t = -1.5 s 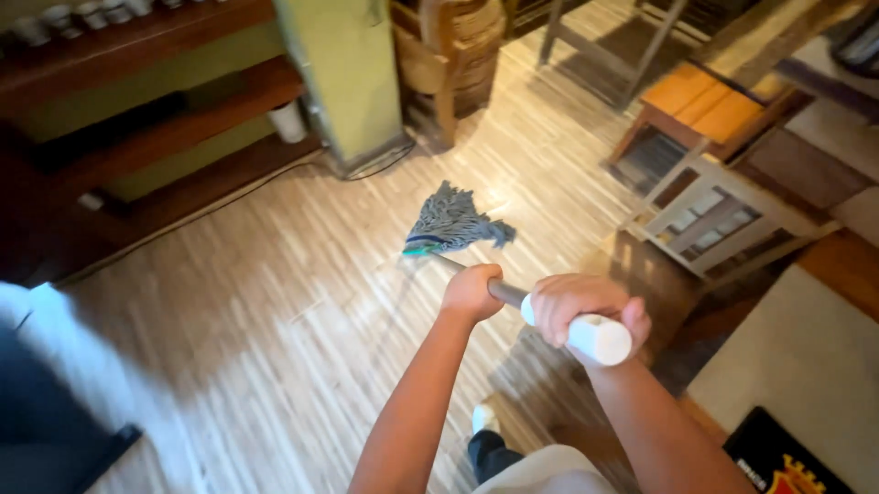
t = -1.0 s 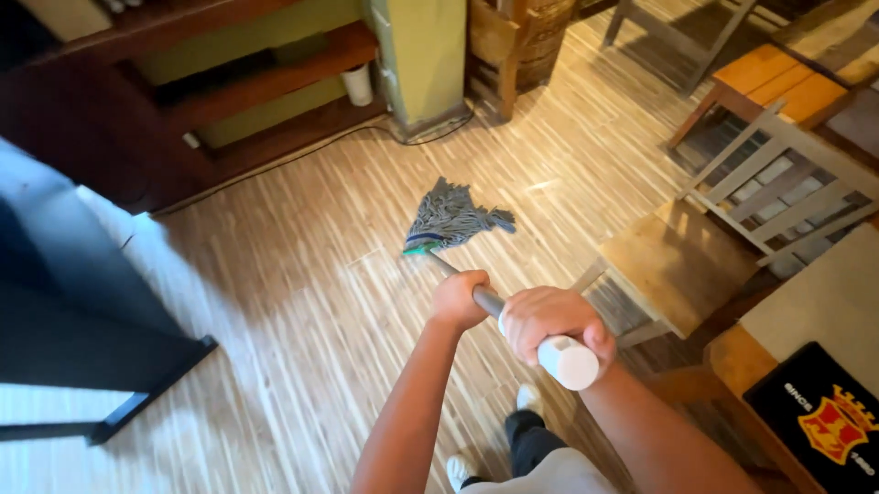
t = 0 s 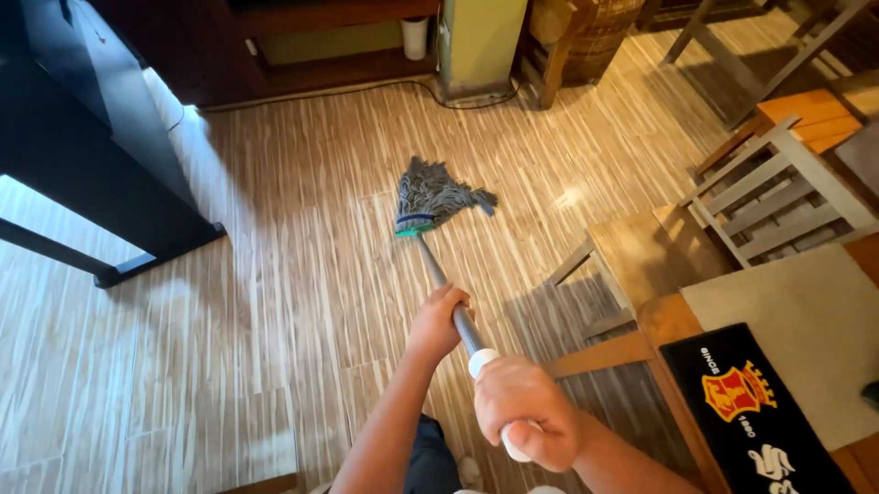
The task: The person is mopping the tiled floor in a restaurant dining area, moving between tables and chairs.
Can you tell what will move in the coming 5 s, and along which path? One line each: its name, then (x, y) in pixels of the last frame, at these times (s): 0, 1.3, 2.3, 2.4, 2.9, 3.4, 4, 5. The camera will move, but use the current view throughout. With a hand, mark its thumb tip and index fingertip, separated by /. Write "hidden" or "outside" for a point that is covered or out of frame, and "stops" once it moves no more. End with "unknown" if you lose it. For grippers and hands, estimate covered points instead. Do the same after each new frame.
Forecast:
gray string mop: (431, 263) (379, 141) (464, 49) (462, 47) (449, 65) (403, 138) (405, 208) (401, 244)
left hand: (470, 314)/(463, 306) (431, 195)/(419, 198) (501, 110)/(493, 113) (500, 110)/(493, 113) (483, 128)/(474, 133) (443, 204)/(435, 204) (456, 263)/(447, 266) (468, 306)/(453, 311)
right hand: (513, 438)/(510, 440) (398, 168)/(396, 193) (538, 47)/(515, 79) (533, 56)/(512, 88) (497, 86)/(485, 120) (427, 189)/(423, 219) (449, 282)/(440, 308) (468, 364)/(472, 367)

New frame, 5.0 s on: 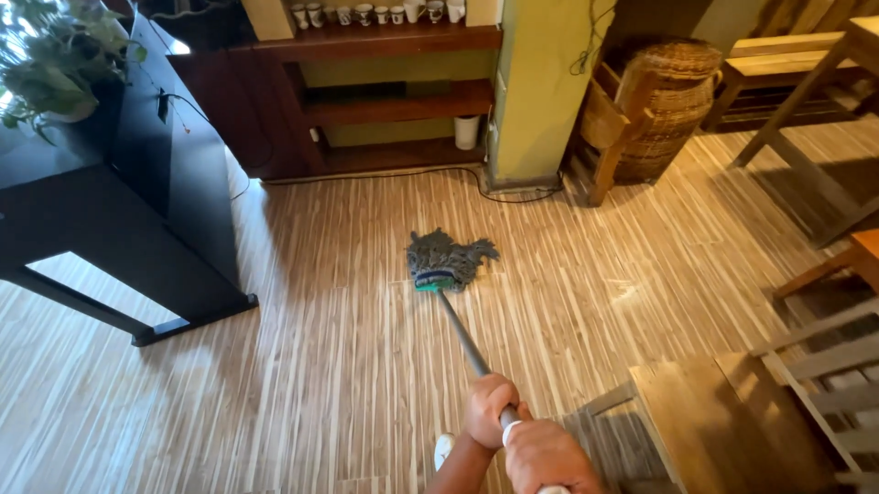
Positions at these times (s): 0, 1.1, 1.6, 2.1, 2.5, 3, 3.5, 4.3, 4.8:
gray string mop: (460, 332) (450, 154) (460, 110) (466, 128) (439, 180) (402, 235) (429, 250) (535, 270) (488, 236)
left hand: (525, 399)/(509, 403) (505, 209)/(491, 212) (512, 160)/(500, 163) (510, 179)/(500, 182) (480, 234)/(470, 239) (453, 290)/(440, 296) (490, 297)/(473, 305) (577, 316)/(565, 323) (542, 284)/(528, 291)
right hand: outside/(539, 490) (516, 149)/(499, 192) (534, 82)/(516, 125) (527, 116)/(511, 157) (474, 195)/(467, 235) (424, 285)/(419, 324) (524, 300)/(501, 343) (663, 339)/(641, 357) (611, 276)/(582, 316)

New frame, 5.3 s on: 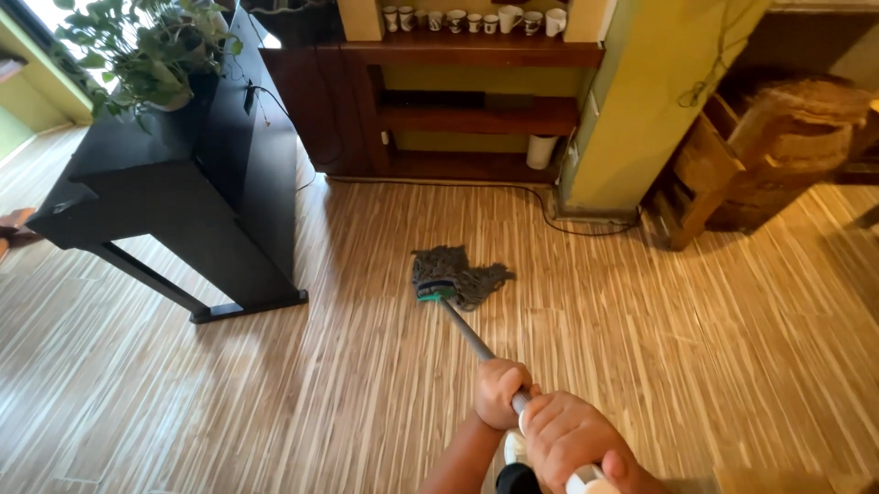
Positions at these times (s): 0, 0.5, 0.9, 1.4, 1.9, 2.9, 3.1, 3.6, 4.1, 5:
gray string mop: (466, 329) (478, 266) (481, 230) (500, 138) (538, 100) (593, 206) (612, 245) (611, 287) (552, 231) (379, 130)
left hand: (542, 385)/(523, 389) (537, 325)/(520, 328) (532, 296)/(520, 295) (564, 175)/(551, 175) (581, 141)/(569, 137) (607, 238)/(599, 243) (627, 269)/(619, 275) (635, 299)/(634, 312) (593, 239)/(591, 248) (437, 156)/(431, 159)
right hand: (619, 465)/(570, 483) (592, 344)/(566, 373) (580, 291)/(564, 319) (629, 101)/(597, 144) (669, 56)/(622, 82) (704, 252)/(714, 233) (765, 311)/(760, 288) (801, 346)/(767, 343) (740, 199)/(694, 242) (482, 96)/(467, 128)

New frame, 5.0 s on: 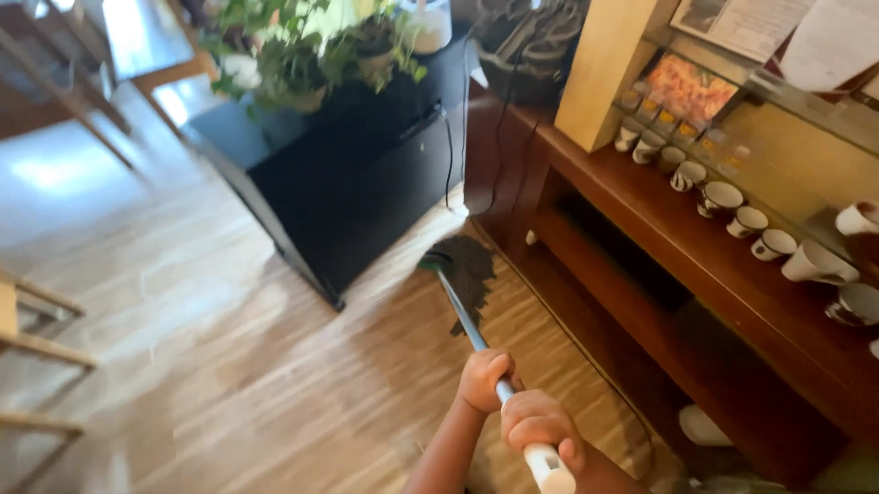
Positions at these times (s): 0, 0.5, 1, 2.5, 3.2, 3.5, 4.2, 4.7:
gray string mop: (460, 310) (466, 233) (458, 247) outside outside outside (370, 482) outside
left hand: (519, 376)/(505, 376) (510, 301)/(501, 295) (493, 319)/(489, 315) outside outside outside outside outside
right hand: (568, 452)/(521, 446) (532, 295)/(505, 318) (495, 321)/(483, 351) unknown

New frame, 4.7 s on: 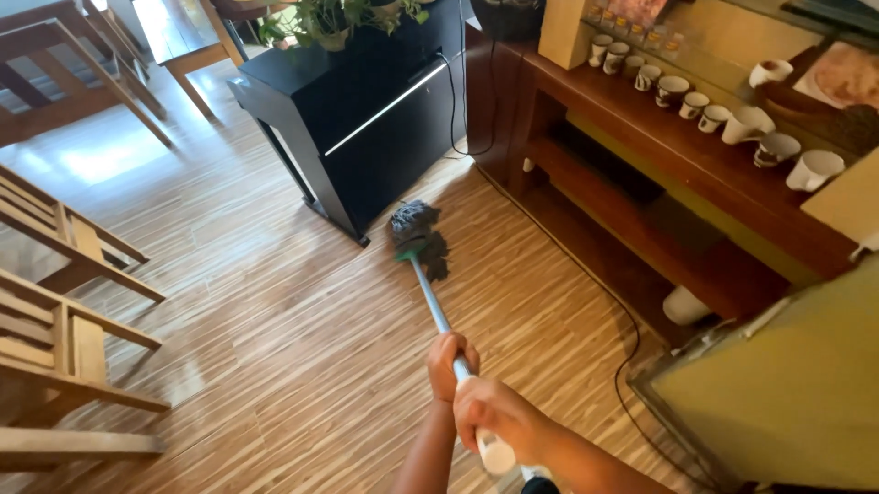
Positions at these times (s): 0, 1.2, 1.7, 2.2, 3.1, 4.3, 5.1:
gray string mop: (429, 295) (419, 232) (419, 152) (432, 80) (461, 111) (422, 344) (487, 327)
left hand: (471, 344)/(464, 348) (449, 296)/(442, 299) (445, 219)/(438, 218) (449, 145)/(443, 145) (485, 174)/(482, 174) (456, 397)/(452, 401) (524, 378)/(520, 379)
right hand: (480, 406)/(480, 442) (401, 355)/(414, 353) (409, 224)/(421, 229) (414, 109)/(423, 115) (481, 161)/(489, 163) outside outside/(568, 493)

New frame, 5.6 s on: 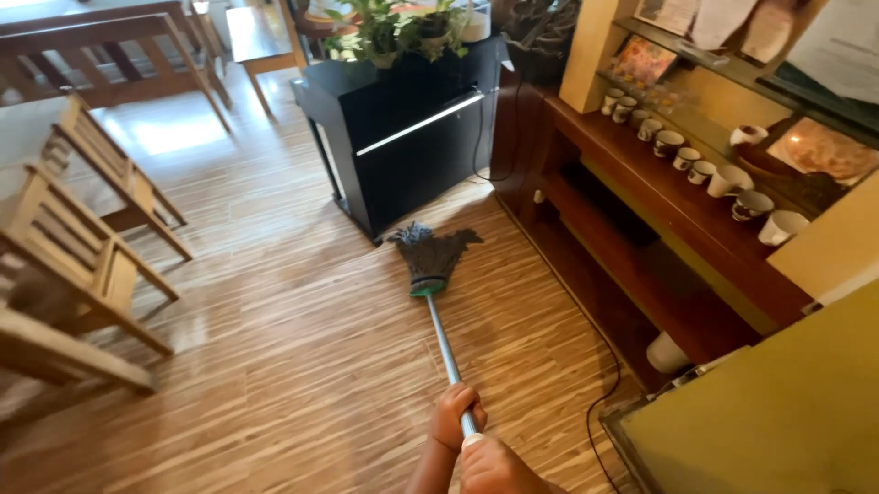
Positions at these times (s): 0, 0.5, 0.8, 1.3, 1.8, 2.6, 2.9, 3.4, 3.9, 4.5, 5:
gray string mop: (442, 339) (420, 395) (376, 480) outside outside outside outside outside outside outside outside
left hand: (479, 407)/(472, 407) (467, 425)/(459, 424) (450, 466)/(438, 463) outside (379, 483)/(369, 471) (388, 418)/(358, 407) (388, 405)/(357, 409) (385, 412)/(354, 415) (385, 412)/(358, 416) (398, 418)/(374, 412) (394, 406)/(373, 414)
right hand: outside/(493, 490) outside outside outside outside outside outside (336, 485)/outside outside outside outside

